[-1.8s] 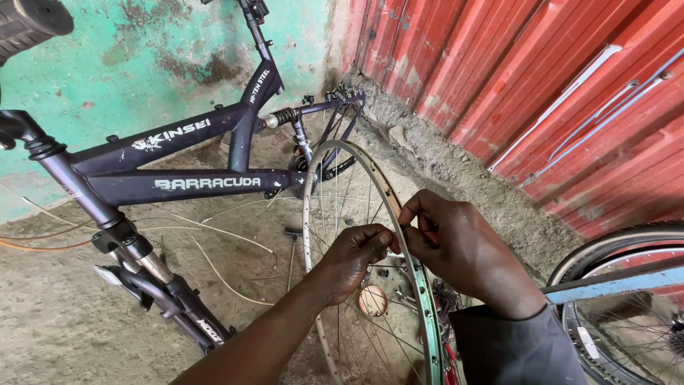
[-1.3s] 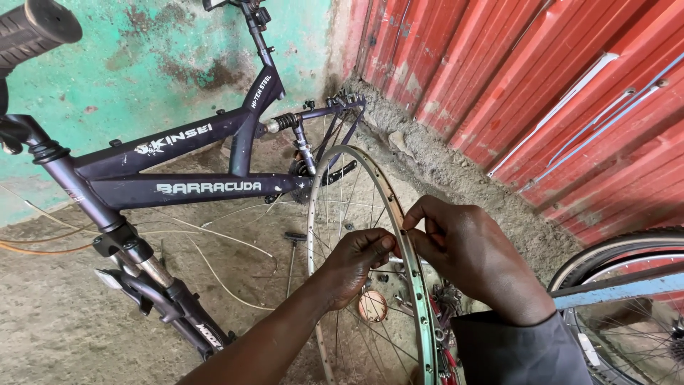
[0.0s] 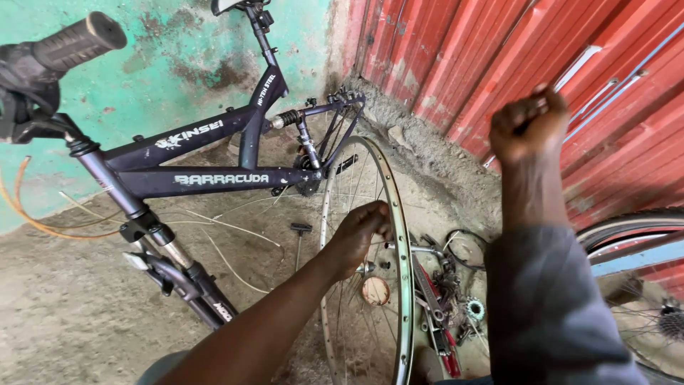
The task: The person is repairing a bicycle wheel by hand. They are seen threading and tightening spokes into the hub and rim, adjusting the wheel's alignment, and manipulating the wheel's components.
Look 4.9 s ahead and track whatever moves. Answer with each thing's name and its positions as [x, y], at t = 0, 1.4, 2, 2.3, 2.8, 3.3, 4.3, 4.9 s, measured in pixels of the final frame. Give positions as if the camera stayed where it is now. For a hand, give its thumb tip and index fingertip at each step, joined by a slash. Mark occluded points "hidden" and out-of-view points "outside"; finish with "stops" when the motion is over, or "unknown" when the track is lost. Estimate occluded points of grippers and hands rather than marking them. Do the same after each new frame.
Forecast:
silver spoked bicycle wheel: [367, 267] [339, 209] [366, 211] [384, 207] [369, 195] [361, 206] [356, 218] [359, 219]
left hand: [387, 209]/[391, 226] [346, 138]/[341, 119] [344, 254]/[343, 235] [351, 242]/[350, 230] [330, 228]/[331, 217] [358, 258]/[354, 231] [359, 270]/[357, 268] [365, 278]/[365, 273]
right hand: [553, 89]/[548, 98] [340, 221]/[337, 243] [360, 187]/[365, 230] [372, 176]/[380, 222] [387, 169]/[392, 213] [363, 183]/[378, 223] [371, 186]/[354, 205] [371, 183]/[357, 190]

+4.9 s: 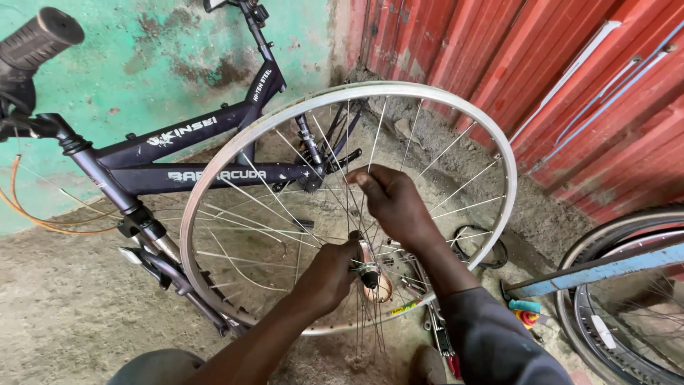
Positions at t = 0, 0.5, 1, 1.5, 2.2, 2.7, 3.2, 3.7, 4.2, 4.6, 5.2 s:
silver spoked bicycle wheel: [351, 214] [337, 200] [335, 213] [356, 199] [342, 206] [340, 208] [339, 206] [338, 208] [330, 215] [340, 233] [329, 264]
left hand: [359, 275]/[359, 269] [340, 260]/[339, 244] [338, 261]/[334, 245] [347, 268]/[344, 251] [341, 266]/[340, 251] [340, 267]/[337, 249] [339, 266]/[337, 250] [338, 266]/[338, 249] [335, 265]/[332, 248] [340, 266]/[341, 253] [346, 284]/[341, 283]
right hand: [359, 177]/[346, 184] [379, 236]/[374, 238] [376, 237]/[385, 239] [375, 240]/[378, 253] [383, 254]/[391, 251] [384, 243]/[395, 254] [376, 247]/[381, 251] [382, 232]/[391, 234] [392, 228]/[401, 229] [372, 213]/[377, 204] [364, 232]/[370, 222]

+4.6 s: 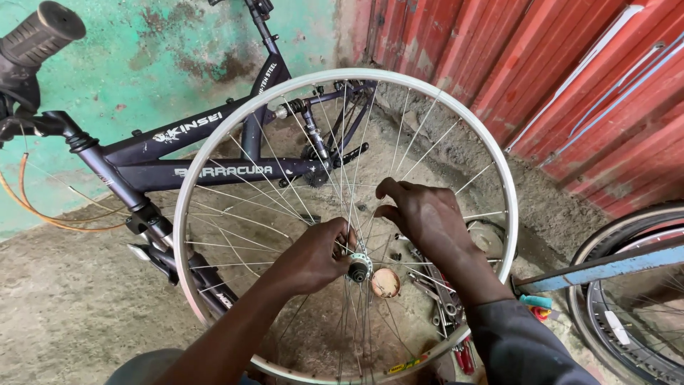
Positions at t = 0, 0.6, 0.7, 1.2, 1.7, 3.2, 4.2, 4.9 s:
silver spoked bicycle wheel: [346, 230] [335, 260] [338, 263] [331, 266] [352, 267] [336, 255] [351, 251] [334, 227]
left hand: [346, 262]/[347, 250] [352, 281]/[347, 280] [357, 286]/[347, 282] [360, 283]/[340, 290] [363, 284]/[346, 294] [331, 239]/[327, 261] [348, 240]/[352, 250] [357, 255]/[347, 219]
right hand: [379, 209]/[384, 200] [371, 229]/[377, 218] [370, 230]/[377, 219] [374, 225]/[375, 207] [368, 250]/[365, 256] [474, 201]/[483, 218] [369, 206]/[356, 227] [362, 197]/[354, 225]

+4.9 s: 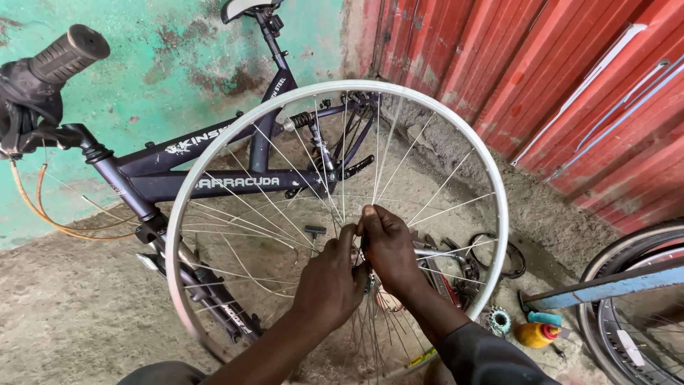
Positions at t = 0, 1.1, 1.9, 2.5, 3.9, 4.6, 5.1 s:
silver spoked bicycle wheel: [340, 237] [344, 269] [350, 270] [338, 265] [334, 261] [345, 267] [357, 277]
left hand: [362, 266]/[353, 230] [337, 244]/[351, 246] [344, 252]/[362, 246] [332, 242]/[343, 232] [340, 244]/[343, 237] [350, 254]/[357, 236] [359, 266]/[361, 249]
right hand: [367, 209]/[359, 236] [373, 259]/[362, 260] [361, 227]/[354, 232] [365, 260]/[355, 259] [378, 250]/[392, 231] [365, 215]/[362, 225] [366, 219]/[361, 235]

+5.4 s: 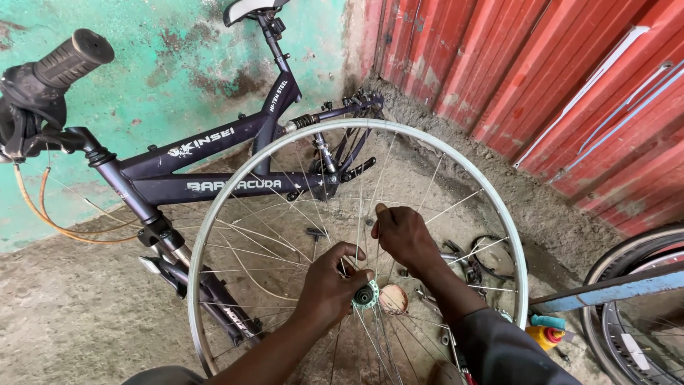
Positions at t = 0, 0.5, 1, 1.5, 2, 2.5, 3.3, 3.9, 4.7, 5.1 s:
silver spoked bicycle wheel: [358, 278] [359, 281] [358, 285] [360, 286] [361, 283] [354, 259] [380, 254] [382, 247] [360, 261] [358, 263]
left hand: [372, 278]/[364, 264] [372, 282]/[374, 258] [371, 288]/[373, 261] [366, 282]/[375, 264] [369, 283]/[375, 260] [390, 303]/[387, 266] [307, 165]/[321, 181] [294, 159]/[311, 179] [311, 196]/[322, 208] [305, 197]/[317, 212]
right hand: [380, 205]/[377, 242] [379, 206]/[373, 241] [377, 209]/[372, 236] [368, 223]/[387, 239] [402, 211]/[386, 224] [412, 199]/[403, 230] [376, 218]/[396, 251] [372, 219]/[397, 252] [370, 229]/[374, 260] [360, 227]/[354, 257]

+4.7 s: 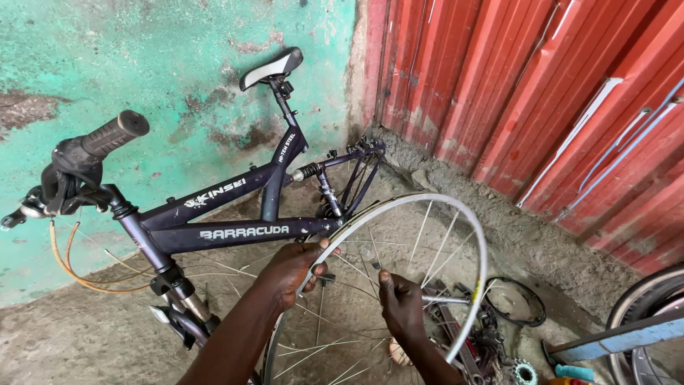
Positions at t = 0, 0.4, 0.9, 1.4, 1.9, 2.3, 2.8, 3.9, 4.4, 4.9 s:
silver spoked bicycle wheel: [374, 305] [372, 307] [375, 307] [375, 306] [387, 301] [403, 308] [392, 308] [387, 306] [384, 326] [375, 332]
left hand: [327, 242]/[337, 252] [322, 242]/[333, 256] [323, 240]/[333, 256] [323, 242]/[334, 256] [352, 261]/[369, 271] [408, 264]/[420, 284] [364, 263]/[381, 276] [377, 274]/[406, 303] [385, 289]/[391, 333] [382, 292]/[385, 332]
right hand: [383, 273]/[388, 304] [375, 271]/[369, 301] [376, 268]/[373, 298] [376, 267]/[373, 296] [393, 264]/[399, 298] [427, 250]/[422, 289] [404, 265]/[397, 291] [391, 268]/[395, 299] [438, 252]/[430, 248] [427, 259]/[422, 264]

